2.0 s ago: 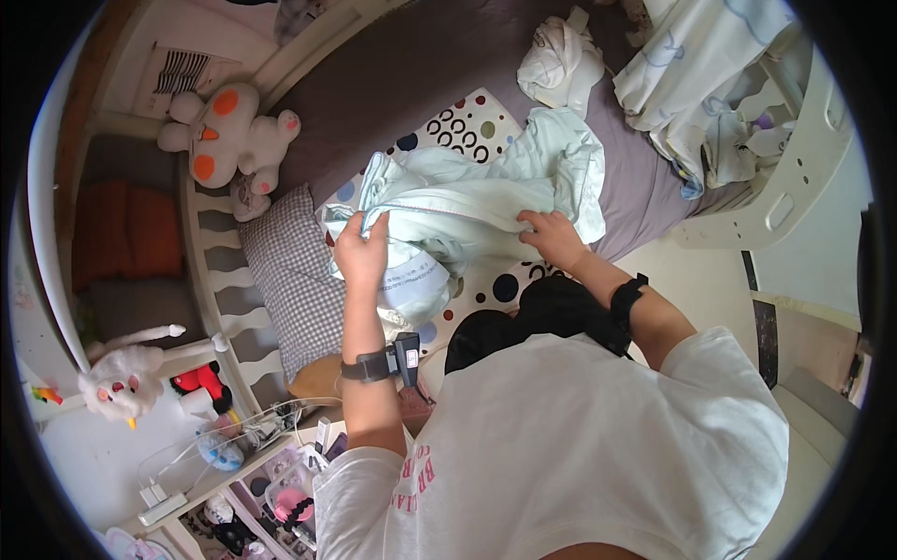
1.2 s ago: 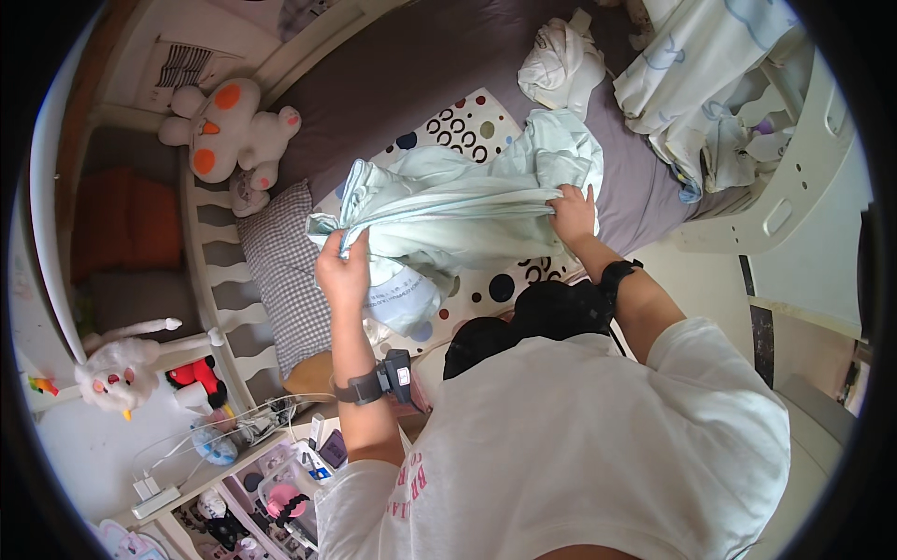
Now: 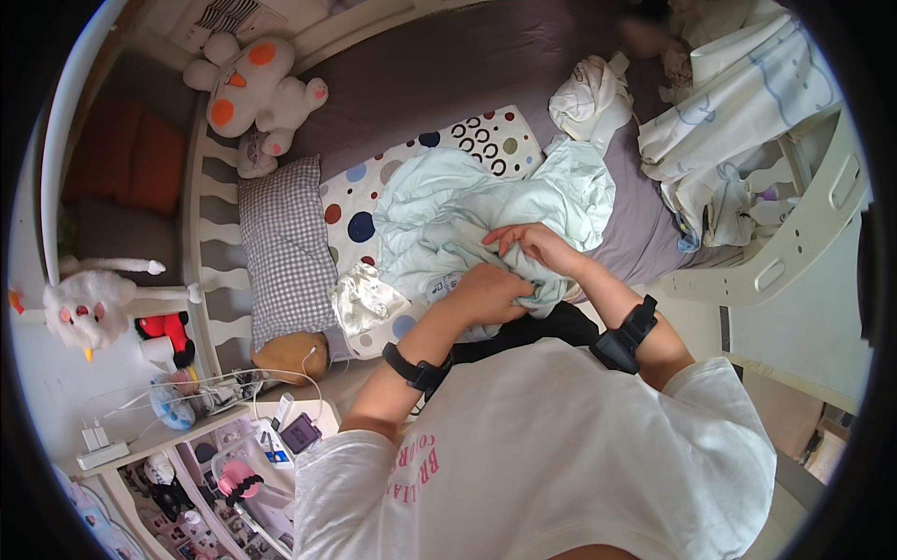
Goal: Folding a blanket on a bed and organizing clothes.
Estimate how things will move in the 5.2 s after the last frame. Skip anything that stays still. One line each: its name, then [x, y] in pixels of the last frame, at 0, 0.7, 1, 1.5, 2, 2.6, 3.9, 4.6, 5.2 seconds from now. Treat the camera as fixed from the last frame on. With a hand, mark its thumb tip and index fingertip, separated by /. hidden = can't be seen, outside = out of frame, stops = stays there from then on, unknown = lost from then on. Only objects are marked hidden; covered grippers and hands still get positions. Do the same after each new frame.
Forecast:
pale mint green blanket: [491, 217] [481, 217] [481, 227] [480, 233] [485, 228] [487, 228] [542, 277] [544, 257] [552, 209]
left hand: [522, 309]/[517, 299] [548, 337]/[549, 321] [490, 300]/[487, 260] [475, 296]/[472, 283] [483, 287]/[475, 274] [476, 286]/[474, 260] [470, 345]/[448, 290] [383, 77]/[387, 83] [473, 20]/[482, 22]
right hand: [514, 243]/[501, 248] [472, 262]/[470, 244] [494, 294]/[479, 284] [506, 270]/[507, 267] [499, 298]/[499, 285] [497, 305]/[488, 286] [576, 309]/[592, 274] [568, 289]/[586, 254] [551, 291]/[550, 276]

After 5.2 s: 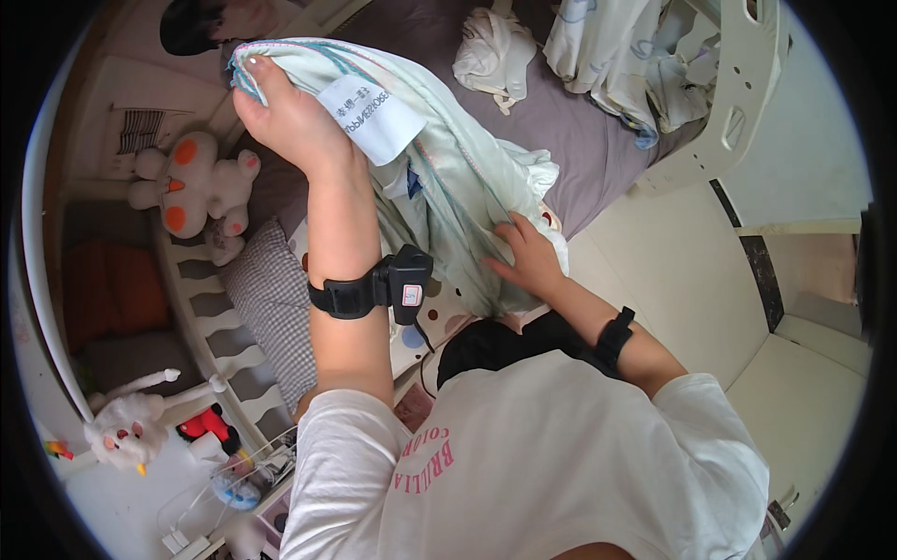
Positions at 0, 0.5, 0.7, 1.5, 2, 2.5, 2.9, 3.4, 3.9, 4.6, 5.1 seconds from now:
pale mint green blanket: [442, 168] [473, 184] [472, 185] [484, 187] [466, 228] [564, 221] [624, 280] [617, 270] [608, 311] [709, 293] [693, 322]
left hand: [258, 63]/[273, 57] [279, 78]/[294, 74] [279, 91]/[295, 86] [286, 102]/[303, 100] [216, 212]/[214, 202] [403, 172]/[312, 120] [610, 257]/[619, 177] [600, 270]/[608, 240] [401, 280]/[373, 243] [683, 342]/[698, 307] [680, 348]/[695, 330]
right hand: [506, 245]/[496, 230] [491, 261]/[491, 246] [488, 258]/[492, 238] [486, 265]/[490, 242] [586, 204]/[584, 189] [641, 152]/[637, 131] [616, 245]/[614, 234] [621, 276]/[643, 226] [667, 291]/[668, 266] [705, 347]/[707, 339] [725, 333]/[738, 295]

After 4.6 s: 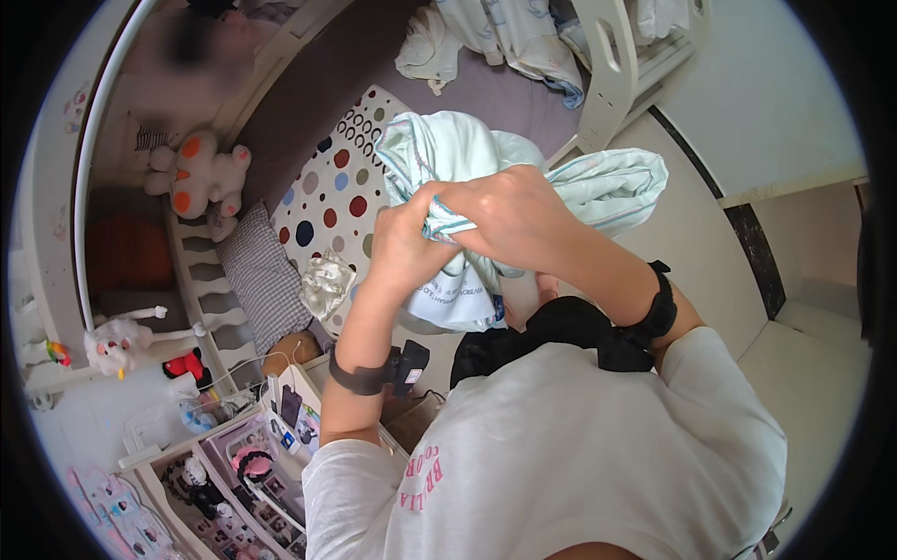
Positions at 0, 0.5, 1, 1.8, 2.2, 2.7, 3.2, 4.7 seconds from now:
pale mint green blanket: [462, 168] [446, 200] [586, 320] [587, 302] [153, 240] [310, 120] [371, 152] [334, 190]
left hand: [466, 233]/[459, 187] [382, 207]/[367, 179] [126, 274]/[92, 244] [456, 334]/[459, 313] unknown
right hand: [473, 228]/[466, 215] [580, 245]/[579, 191] unknown

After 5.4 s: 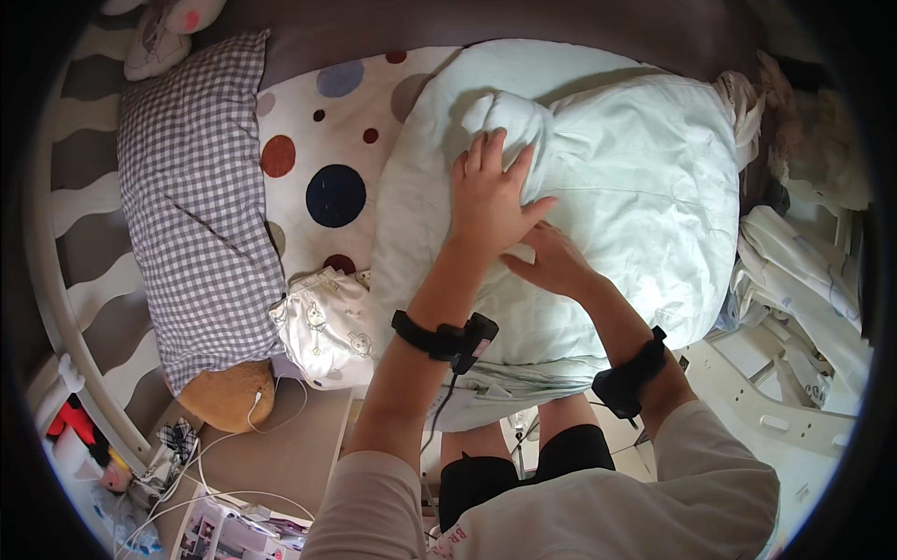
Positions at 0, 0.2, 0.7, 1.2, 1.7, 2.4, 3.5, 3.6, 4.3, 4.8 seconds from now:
pale mint green blanket: [568, 224] [564, 232] [556, 228] [601, 246] [615, 257] [523, 228] [510, 230] [510, 230] [497, 234] [511, 220]
left hand: [528, 185]/[516, 153] [523, 172]/[512, 158] [298, 119]/[300, 101] [583, 283]/[592, 273] [582, 203]/[575, 215] [375, 217]/[366, 221] [409, 271]/[392, 263] [429, 287]/[417, 283] [475, 260]/[441, 215] [395, 296]/[380, 290]
right hand: [517, 253]/[509, 229] [578, 164]/[570, 122] [647, 116]/[666, 89] [556, 170]/[569, 132] [643, 247]/[652, 221] [582, 99]/[565, 66] [581, 78]/[553, 53] [581, 77]/[551, 51] [656, 23]/outside [362, 95]/[376, 66]

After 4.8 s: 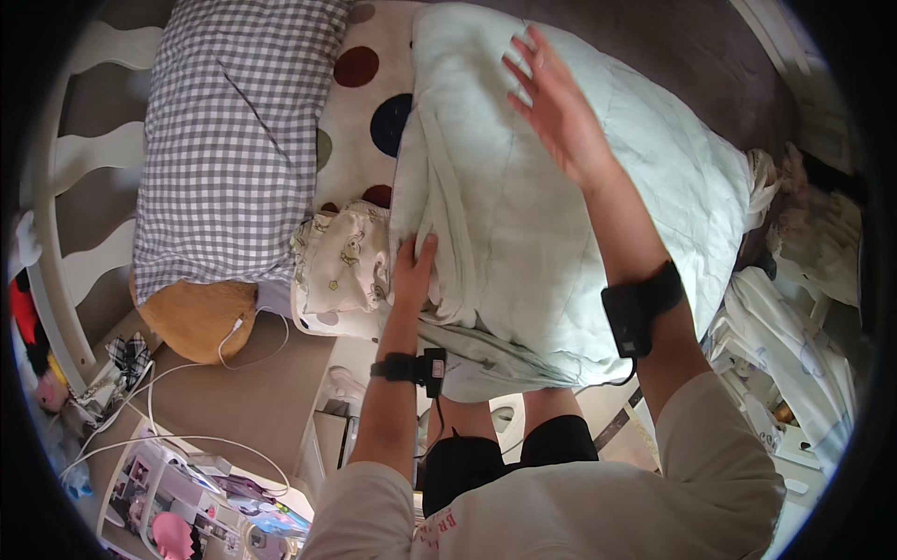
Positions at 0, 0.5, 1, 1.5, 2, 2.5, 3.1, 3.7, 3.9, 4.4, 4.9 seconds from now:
pale mint green blanket: [547, 210] [549, 217] [546, 248] [551, 275] [580, 260] [638, 207] [581, 183] [539, 245] [539, 245] [590, 257] [596, 256]
left hand: [432, 246]/[412, 237] [425, 304]/[401, 287] [504, 382]/[514, 354] [479, 468]/[504, 439] [486, 471]/[487, 448] [558, 95]/[590, 29] [442, 223]/[439, 217] [374, 289]/[343, 283] [536, 295]/[522, 268] [689, 294]/[676, 279] [682, 324]/[669, 313]
right hand: [556, 36]/[539, 22] [522, 285]/[515, 262] [546, 379]/[551, 364] [607, 375]/[580, 363] [662, 384]/[651, 366] [764, 251]/[749, 235] [700, 271]/[686, 265] [641, 368]/[632, 372] [675, 316]/[676, 318] [671, 328]/[675, 312] [698, 314]/[709, 296]

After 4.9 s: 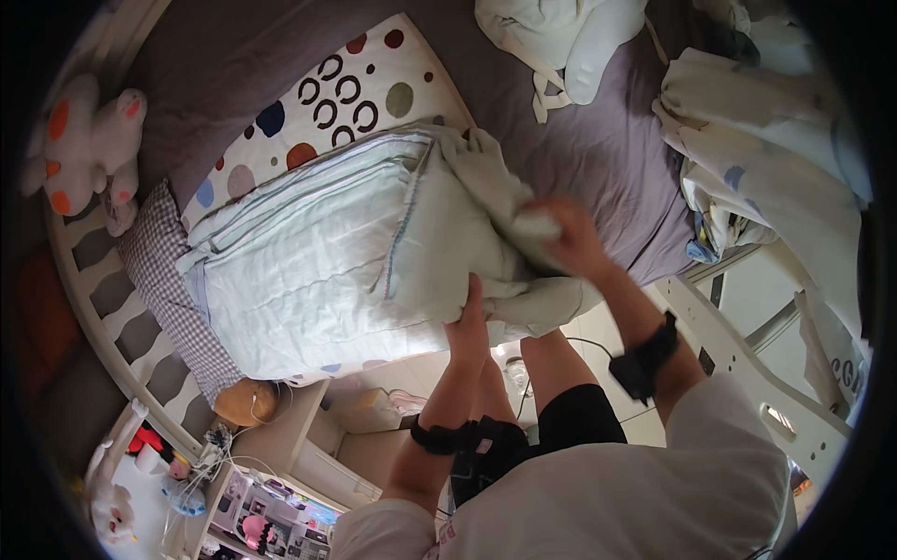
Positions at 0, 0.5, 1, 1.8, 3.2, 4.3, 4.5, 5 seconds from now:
pale mint green blanket: [385, 252] [383, 267] [411, 288] [438, 269] [341, 266] [329, 275] [347, 272] [328, 261]
left hand: [481, 283]/[468, 272] [476, 330]/[451, 309] [488, 400]/[473, 381] [558, 377]/[553, 350] [314, 348]/[325, 318] [339, 311]/[312, 288] [378, 322]/[346, 283] [268, 345]/[288, 327]
right hand: [543, 238]/[525, 208] [507, 272]/[495, 265] [608, 213]/[630, 212] [626, 114]/[624, 90] [339, 362]/[337, 317] [372, 319]/[384, 287] [411, 359]/[433, 307] [289, 377]/[279, 345]

